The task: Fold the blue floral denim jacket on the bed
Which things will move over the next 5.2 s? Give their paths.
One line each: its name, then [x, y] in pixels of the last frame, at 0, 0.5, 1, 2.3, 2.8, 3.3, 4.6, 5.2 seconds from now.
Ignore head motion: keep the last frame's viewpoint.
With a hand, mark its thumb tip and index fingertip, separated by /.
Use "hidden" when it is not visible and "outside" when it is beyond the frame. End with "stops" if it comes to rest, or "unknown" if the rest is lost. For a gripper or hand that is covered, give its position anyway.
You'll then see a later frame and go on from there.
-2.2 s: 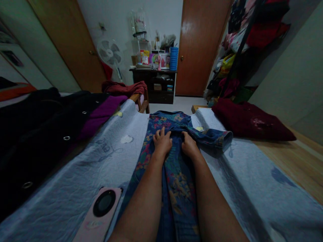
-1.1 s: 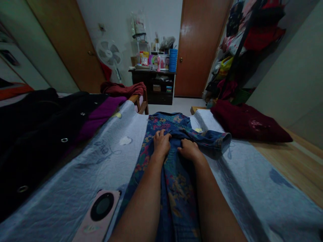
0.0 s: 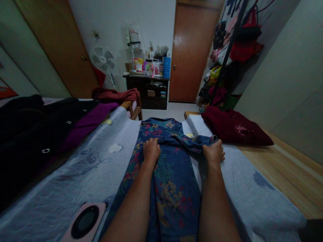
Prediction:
left hand: [158, 145]/[158, 139] [155, 143]/[159, 141] [175, 153]/[180, 150] [182, 162]/[187, 152] [184, 165]/[187, 154] [184, 167]/[189, 157] [148, 147]/[152, 144] [154, 146]/[154, 140]
right hand: [206, 146]/[217, 141] [217, 135]/[221, 132] [218, 137]/[220, 133] [219, 143]/[221, 143] [219, 154]/[220, 150] unknown

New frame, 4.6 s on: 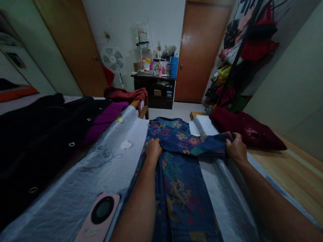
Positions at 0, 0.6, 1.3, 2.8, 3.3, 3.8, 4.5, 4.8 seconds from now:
blue floral denim jacket: [169, 170] [170, 168] [170, 167] [168, 164] stops
left hand: [157, 145]/[160, 142] [162, 145]/[162, 139] [165, 147]/[161, 139] [162, 129]/[160, 125] [169, 128]/[161, 123] [173, 131]/[173, 130] [172, 130]/[171, 125] [178, 135]/[178, 132]
right hand: [227, 139]/[232, 134] [179, 136]/[180, 130] [180, 140]/[185, 136] [172, 143]/[174, 137] [172, 142]/[174, 137] [172, 143]/[174, 137] [173, 142]/[174, 137] [180, 142]/[180, 137]

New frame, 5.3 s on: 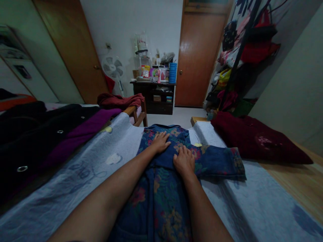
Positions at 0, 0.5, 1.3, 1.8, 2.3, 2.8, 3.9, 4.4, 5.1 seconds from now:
left hand: [169, 142]/[168, 135] [158, 138]/[155, 133] [160, 152]/[153, 144] [157, 140]/[151, 135] [154, 136]/[154, 134] [154, 136]/[156, 134] [171, 145]/[169, 139] [177, 146]/[173, 139] unknown

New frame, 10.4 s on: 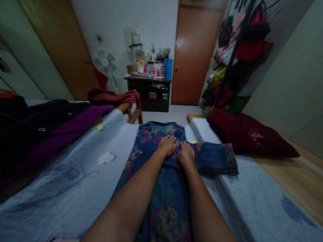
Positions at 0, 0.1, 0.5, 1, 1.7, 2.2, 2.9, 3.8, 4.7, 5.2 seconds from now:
blue floral denim jacket: [162, 177] [162, 177] [162, 178] [162, 178] [162, 179] [162, 179] [161, 177] [163, 181] [161, 191] [161, 193]
left hand: [176, 144]/[176, 138] [176, 144]/[176, 138] [176, 144]/[176, 138] [170, 140]/[167, 134] [168, 139]/[164, 134] [168, 140]/[164, 134] [162, 137]/[158, 132] [162, 137]/[158, 131] [157, 158]/[155, 149] [156, 159]/[154, 150]
right hand: [181, 150]/[180, 144] [181, 150]/[180, 143] [181, 150]/[180, 144] [181, 150]/[180, 143] [173, 151]/[170, 143] [173, 151]/[176, 144] [166, 145]/[170, 138] [169, 156]/[176, 148] [177, 159]/[183, 150] [220, 149]/[221, 147]

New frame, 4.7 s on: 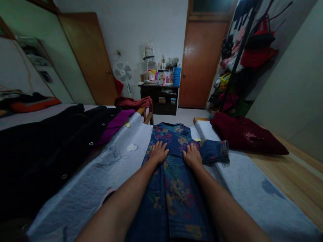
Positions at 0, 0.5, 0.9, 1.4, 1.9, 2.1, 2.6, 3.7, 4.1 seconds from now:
left hand: [168, 150]/[166, 144] [167, 150]/[166, 144] [168, 150]/[166, 144] [168, 150]/[165, 144] [158, 145]/[162, 142] [159, 144]/[162, 142] [162, 144]/[163, 140] [163, 135]/[164, 128] [160, 147]/[163, 142]
right hand: [183, 151]/[188, 145] [216, 143]/[218, 142] [218, 147]/[224, 148] [213, 146]/[212, 141] [175, 171]/[170, 169] [172, 178]/[166, 178] [172, 198]/[164, 196] [165, 215]/[162, 210] [166, 207]/[156, 203]

